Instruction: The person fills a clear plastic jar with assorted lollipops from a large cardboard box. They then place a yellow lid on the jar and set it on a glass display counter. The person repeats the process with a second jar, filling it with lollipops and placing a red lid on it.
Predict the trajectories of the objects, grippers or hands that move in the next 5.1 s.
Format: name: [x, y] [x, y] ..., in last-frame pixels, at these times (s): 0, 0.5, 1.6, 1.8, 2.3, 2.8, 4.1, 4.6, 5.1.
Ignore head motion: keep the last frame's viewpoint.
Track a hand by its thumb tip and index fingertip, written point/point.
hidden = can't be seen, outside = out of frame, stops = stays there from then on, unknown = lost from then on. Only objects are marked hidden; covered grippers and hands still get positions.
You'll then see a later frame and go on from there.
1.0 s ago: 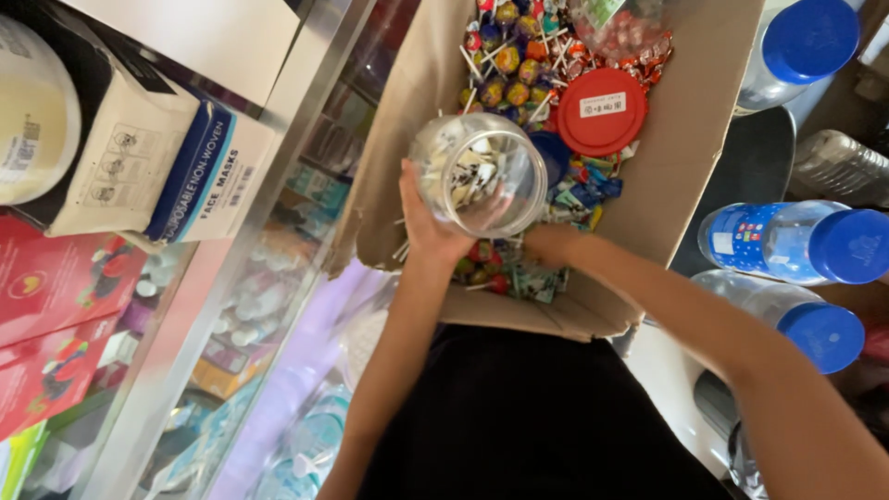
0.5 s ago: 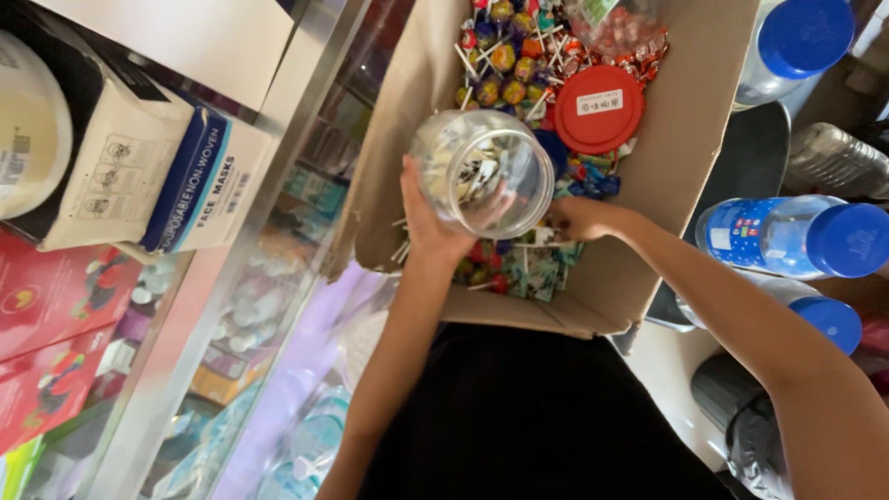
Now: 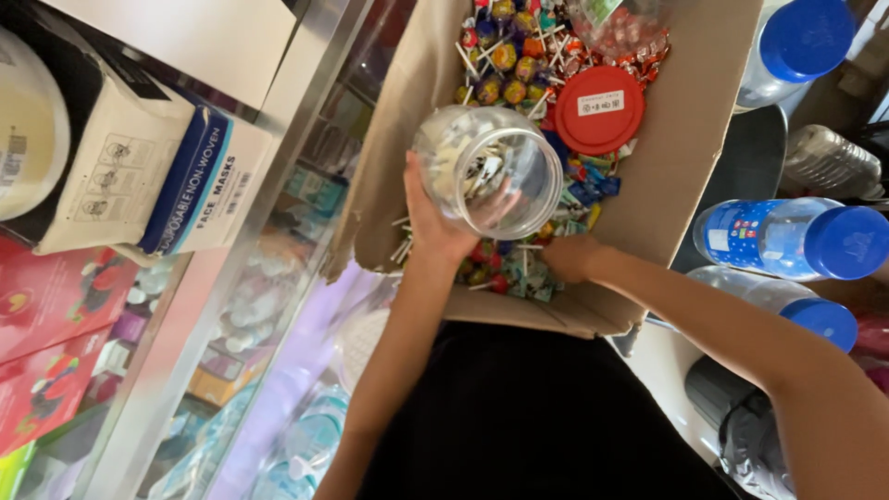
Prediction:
handful of cream-and-white wrapped lollipops: hidden hidden [624, 146] [554, 162] [553, 158] hidden hidden hidden hidden
left hand: [407, 158]/[469, 146] [406, 157]/[469, 143] [417, 151]/[486, 141] [418, 154]/[486, 137] [419, 160]/[483, 142] [416, 161]/[476, 142] [399, 169]/[456, 151] stops
right hand: [558, 269]/[551, 265] [520, 251]/[505, 241] [634, 151]/[643, 134] [578, 168]/[570, 148] [539, 167]/[543, 146] [555, 158]/[547, 121] [517, 247]/[510, 242] [534, 251]/[517, 236] [534, 268]/[527, 263]

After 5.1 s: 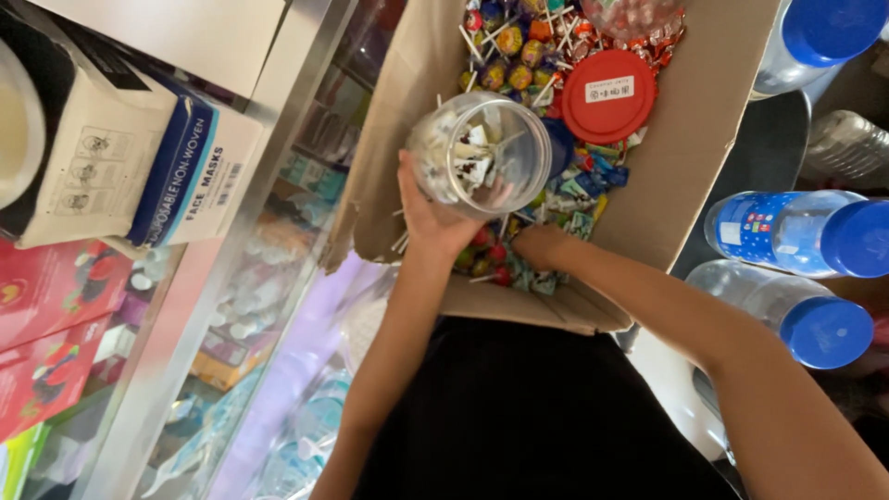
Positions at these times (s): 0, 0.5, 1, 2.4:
right hand: [537, 260]/[530, 254] [535, 243]/[544, 242] [540, 268]/[526, 252] [548, 258]/[549, 260]

